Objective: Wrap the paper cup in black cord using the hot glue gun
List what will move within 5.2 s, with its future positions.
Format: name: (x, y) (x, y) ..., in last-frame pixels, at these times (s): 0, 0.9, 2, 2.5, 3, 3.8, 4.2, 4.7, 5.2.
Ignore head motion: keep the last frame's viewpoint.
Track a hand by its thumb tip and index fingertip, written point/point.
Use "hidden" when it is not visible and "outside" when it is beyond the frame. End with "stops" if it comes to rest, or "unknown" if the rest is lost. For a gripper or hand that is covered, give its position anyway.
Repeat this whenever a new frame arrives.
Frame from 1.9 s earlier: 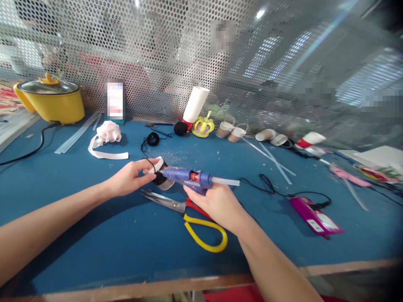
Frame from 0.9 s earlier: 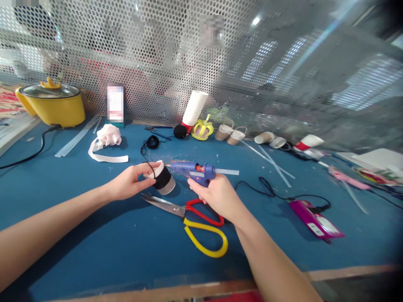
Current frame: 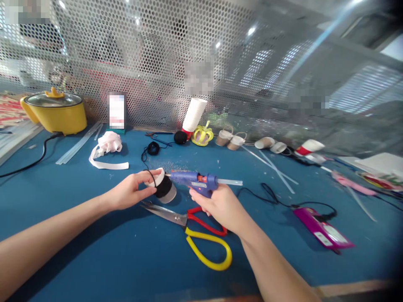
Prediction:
paper cup wrapped in black cord: (164, 186) (163, 186) (163, 186) (161, 187) (163, 186) (160, 190) (163, 187) (164, 193) (164, 195)
blue hot glue gun: (198, 181) (198, 184) (196, 185) (192, 191) (210, 166) (187, 172) stops
left hand: (157, 189)/(151, 191) (158, 189)/(151, 190) (157, 189)/(151, 191) (156, 188)/(152, 191) (156, 189)/(150, 191) (155, 190)/(156, 192) (156, 186)/(165, 177) (158, 191)/(167, 186) (159, 193)/(168, 187)
right hand: (191, 191)/(194, 200) (190, 193)/(193, 201) (190, 194)/(192, 202) (188, 199)/(187, 202) (199, 173)/(198, 176) (141, 172)/(155, 183) (170, 161)/(168, 161) (177, 170)/(175, 171) (181, 171)/(180, 177)

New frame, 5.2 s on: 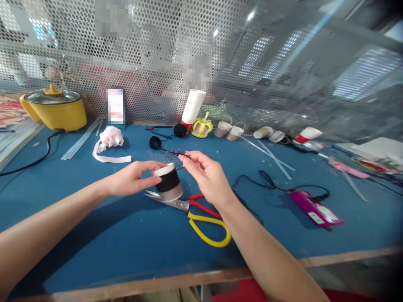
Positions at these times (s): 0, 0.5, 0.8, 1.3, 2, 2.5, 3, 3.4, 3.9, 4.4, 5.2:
blue hot glue gun: (181, 154) (181, 154) (181, 154) (181, 154) (181, 154) (181, 154) (181, 154) (181, 154) (181, 154) (188, 152) (196, 179)
left hand: (163, 180)/(171, 175) (163, 182)/(168, 185) (162, 182)/(167, 185) (162, 183)/(167, 186) (166, 185)/(163, 186) (164, 183)/(162, 186) (163, 181)/(161, 183) (162, 180)/(158, 183) (161, 179)/(158, 182) (161, 177)/(156, 182) (160, 174)/(155, 179)
right hand: (183, 159)/(183, 165) (180, 160)/(179, 165) (180, 160)/(179, 165) (180, 159)/(178, 169) (172, 166)/(171, 165) (170, 167)/(169, 166) (167, 168)/(167, 168) (166, 166)/(169, 170) (154, 136)/(158, 143) (187, 160)/(190, 155) (188, 186)/(195, 197)

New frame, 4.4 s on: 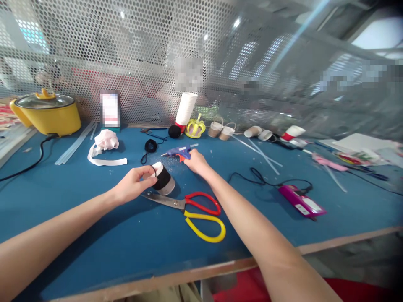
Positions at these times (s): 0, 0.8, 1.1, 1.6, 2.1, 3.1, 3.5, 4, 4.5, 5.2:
blue hot glue gun: (182, 153) (190, 178) (186, 180) (186, 180) (189, 176) (192, 176) (191, 176) (192, 175) (192, 172) (188, 181)
right hand: (181, 160)/(184, 155) (183, 185)/(190, 195) (181, 187)/(185, 189) (180, 188)/(184, 189) (183, 185)/(190, 194) (185, 185)/(193, 195) (186, 185)/(196, 197) (185, 184)/(194, 196) (186, 181)/(197, 195) (182, 189)/(191, 201)

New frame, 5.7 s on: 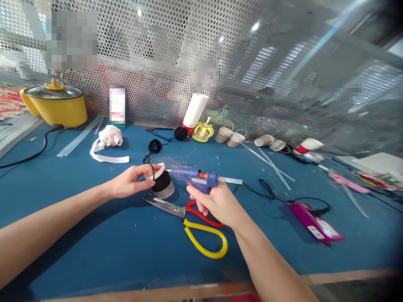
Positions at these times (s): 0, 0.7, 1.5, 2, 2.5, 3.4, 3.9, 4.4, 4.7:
blue hot glue gun: (197, 178) (196, 182) (196, 171) (188, 157) (190, 162) stops
left hand: (156, 182)/(148, 183) (156, 180)/(149, 182) (156, 182)/(150, 183) (154, 183)/(153, 186) (152, 183)/(155, 187) (157, 177)/(161, 178) (158, 181)/(159, 183) (159, 185)/(160, 186) (165, 186)/(167, 179)
right hand: (188, 188)/(195, 200) (187, 192)/(196, 205) (187, 181)/(190, 190) (186, 158)/(190, 168) (150, 159)/(156, 171) (175, 156)/(174, 156) (176, 159)/(176, 165) (176, 161)/(174, 169) (168, 168)/(167, 169)

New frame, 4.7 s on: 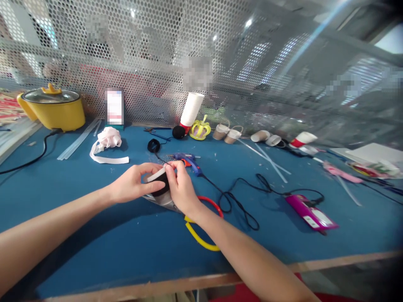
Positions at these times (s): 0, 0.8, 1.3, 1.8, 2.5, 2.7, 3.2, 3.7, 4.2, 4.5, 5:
paper cup wrapped in black cord: (161, 184) (160, 182) (156, 185) (163, 182) (163, 181) (163, 181) (161, 177) stops
blue hot glue gun: (188, 160) (188, 160) (188, 160) (188, 160) (188, 160) (185, 160) (201, 150) (190, 171) (187, 176) (186, 177) (190, 172)
left hand: (165, 183)/(166, 177) (162, 182)/(161, 184) (159, 179)/(156, 183) (158, 182)/(157, 184) (159, 182)/(154, 185) (159, 181)/(155, 185) (156, 176)/(153, 180) stops
right hand: (168, 166)/(167, 167) (167, 167)/(165, 162) (162, 172)/(162, 175) (160, 158)/(162, 160) (172, 139)/(174, 144) (190, 166)/(191, 165) (192, 162)/(193, 163) (186, 181)/(191, 191) (185, 183)/(183, 184) (184, 183)/(181, 185) (185, 181)/(190, 189)

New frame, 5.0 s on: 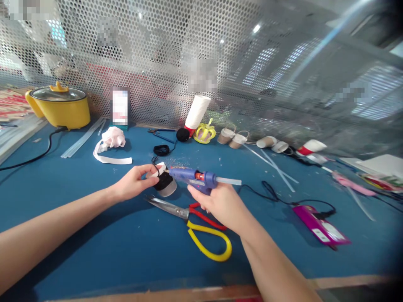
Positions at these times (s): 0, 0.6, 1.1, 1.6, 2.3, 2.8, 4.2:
paper cup wrapped in black cord: (164, 180) (165, 180) (165, 181) (165, 181) (166, 183) (166, 186) (171, 188)
blue hot glue gun: (196, 178) (200, 175) (198, 178) (201, 173) (195, 162) (199, 164) (199, 164)
left hand: (160, 178)/(155, 182) (161, 180)/(153, 182) (161, 180)/(153, 183) (160, 180)/(151, 182) (161, 184)/(155, 184) (159, 187)/(157, 190) (164, 184)/(160, 186)
right hand: (190, 186)/(194, 196) (192, 183)/(199, 194) (191, 188)/(198, 199) (192, 182)/(200, 193) (194, 162)/(198, 173) (153, 168)/(161, 178) (177, 164)/(175, 166)

